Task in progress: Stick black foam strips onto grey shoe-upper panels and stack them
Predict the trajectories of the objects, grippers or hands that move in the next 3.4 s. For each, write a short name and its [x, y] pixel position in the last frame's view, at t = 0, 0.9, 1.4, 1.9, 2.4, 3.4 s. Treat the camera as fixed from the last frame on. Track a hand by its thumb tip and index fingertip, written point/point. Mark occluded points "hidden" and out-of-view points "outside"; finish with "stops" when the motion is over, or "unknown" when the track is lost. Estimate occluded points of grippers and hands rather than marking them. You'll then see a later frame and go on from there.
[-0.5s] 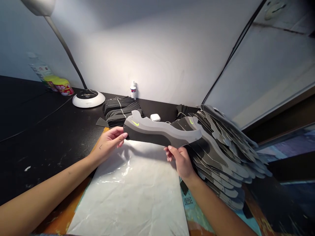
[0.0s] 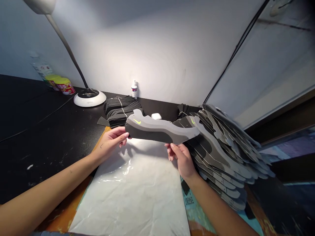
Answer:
grey shoe-upper panel with black foam strip and green swoosh: [160, 132] [158, 133] [157, 134] [155, 137] [154, 135] [152, 134]
left hand: [128, 135]/[126, 133] [125, 131]/[124, 135] [126, 131]/[126, 131] [125, 129]/[124, 133] [122, 127]/[122, 131] [119, 126]/[122, 129]
right hand: [170, 143]/[166, 148] [168, 146]/[166, 152] [167, 146]/[167, 158] [166, 147]/[162, 156] [173, 146]/[170, 159] [178, 138]/[175, 149]

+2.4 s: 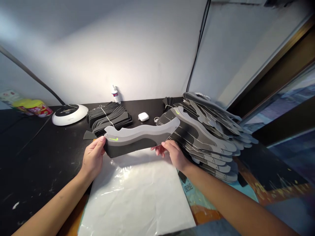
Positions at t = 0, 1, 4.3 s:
grey shoe-upper panel with black foam strip and green swoosh: [141, 137] [138, 136] [133, 140]
left hand: [107, 138]/[109, 142] [103, 137]/[109, 139] [97, 134]/[103, 135]
right hand: [161, 143]/[161, 156] [164, 134]/[164, 144] [174, 139]/[156, 152]

